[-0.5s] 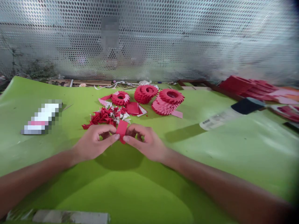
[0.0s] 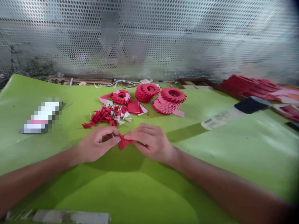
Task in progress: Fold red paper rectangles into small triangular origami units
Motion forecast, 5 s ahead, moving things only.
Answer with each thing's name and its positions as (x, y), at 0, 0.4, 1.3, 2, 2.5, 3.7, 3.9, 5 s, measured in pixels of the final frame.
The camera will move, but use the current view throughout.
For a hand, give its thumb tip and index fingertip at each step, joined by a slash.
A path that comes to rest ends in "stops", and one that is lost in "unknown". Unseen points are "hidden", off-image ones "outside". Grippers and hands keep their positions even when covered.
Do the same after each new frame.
small red origami paper: (123, 142) (120, 144) (121, 148) (123, 149) (123, 149) (123, 135) (123, 135) (122, 141)
left hand: (121, 138)/(119, 144) (119, 139)/(117, 146) (122, 139)/(115, 150) (121, 141)/(114, 151) (120, 142)/(116, 150) (121, 135)/(112, 145) (122, 136)/(114, 146) (120, 140)/(121, 140)
right hand: (129, 138)/(122, 140) (130, 143)/(122, 144) (121, 143)/(122, 149) (120, 145)/(125, 150) (121, 144)/(127, 151) (127, 141)/(126, 143) (128, 142)/(127, 143) (125, 147)/(123, 148)

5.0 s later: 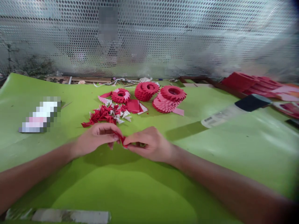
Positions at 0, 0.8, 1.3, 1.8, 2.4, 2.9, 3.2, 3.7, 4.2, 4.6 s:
small red origami paper: (121, 139) (119, 139) (119, 136) (121, 133) (123, 131) (123, 138) (124, 136) (121, 140) stops
left hand: (120, 139)/(121, 139) (117, 137)/(119, 138) (118, 135)/(119, 136) (120, 136)/(122, 129) (123, 135)/(118, 147) (122, 140)/(117, 150) (123, 139)/(118, 146) (124, 146)/(114, 149) (66, 84)/(59, 88) (60, 101)/(44, 92)
right hand: (125, 146)/(122, 147) (125, 148)/(122, 146) (122, 141)/(123, 140) (123, 137)/(128, 131) (121, 138)/(120, 128) (122, 134)/(128, 143) (123, 132)/(129, 142) (119, 141)/(124, 145) stops

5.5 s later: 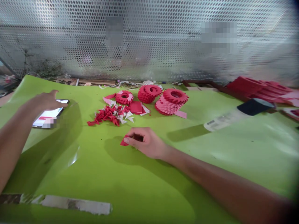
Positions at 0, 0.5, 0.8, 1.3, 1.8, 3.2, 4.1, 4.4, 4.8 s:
small red origami paper: (125, 141) (126, 137) (126, 135) (124, 136) (124, 142) (124, 136) (127, 135) (125, 138) (123, 138)
left hand: (70, 103)/(56, 93) (80, 98)/(72, 88) (111, 131)/(121, 129) (118, 138)/(120, 140) (123, 142)/(118, 138) (120, 134)/(116, 140) (121, 136)/(125, 137) (119, 137)/(123, 141) (119, 136)/(123, 141)
right hand: (122, 140)/(125, 145) (123, 134)/(125, 139) (125, 133)/(124, 138) (124, 139)/(125, 143) (123, 144)/(130, 151) (127, 132)/(127, 144) (128, 129)/(129, 137) (126, 131)/(129, 140) (125, 136)/(127, 140)

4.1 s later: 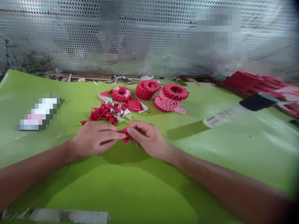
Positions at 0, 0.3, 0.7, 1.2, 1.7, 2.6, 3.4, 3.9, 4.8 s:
small red origami paper: (125, 135) (123, 138) (120, 139) (120, 134) stops
left hand: (119, 136)/(123, 137) (116, 137)/(121, 141) (116, 137)/(120, 141) (119, 133)/(118, 136) (119, 131)/(118, 140) (121, 135)/(114, 145) (120, 131)/(116, 140) (120, 132)/(116, 142) (121, 136)/(115, 143)
right hand: (125, 128)/(127, 137) (124, 131)/(127, 141) (122, 136)/(125, 140) (123, 133)/(127, 141) (123, 136)/(126, 142) (124, 135)/(126, 141) (124, 132)/(126, 140) (121, 136)/(126, 142) (121, 137)/(125, 143)

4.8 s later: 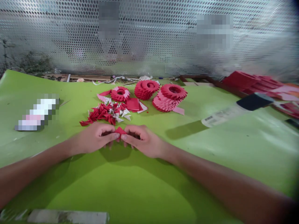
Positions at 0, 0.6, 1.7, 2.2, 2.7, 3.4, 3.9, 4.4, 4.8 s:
small red origami paper: (120, 133) (119, 133) (122, 139) (124, 138) (123, 135) (124, 131) (124, 132) (121, 131) (118, 131)
left hand: (120, 136)/(114, 143) (119, 135)/(113, 143) (121, 138)/(112, 146) (120, 142)/(119, 141) (121, 133)/(119, 134) (116, 135)/(117, 134) (118, 134)/(119, 138) (119, 133)/(116, 143) (120, 132)/(115, 142)
right hand: (120, 137)/(124, 143) (120, 136)/(125, 144) (120, 138)/(128, 146) (121, 136)/(126, 143) (121, 134)/(126, 142) (122, 134)/(125, 141) (121, 135)/(124, 142) (121, 133)/(124, 142) (122, 135)/(121, 133)

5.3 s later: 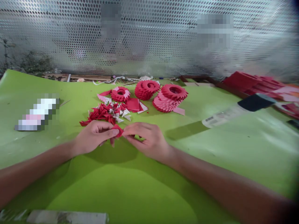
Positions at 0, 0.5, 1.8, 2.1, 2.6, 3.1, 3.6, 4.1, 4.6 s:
right hand: (124, 135)/(120, 137) (124, 136)/(122, 138) (122, 134)/(120, 123) (122, 132)/(120, 128) (121, 135)/(120, 133) (122, 132)/(123, 141) (120, 137)/(119, 134) (122, 133)/(121, 136) (121, 133)/(122, 139)

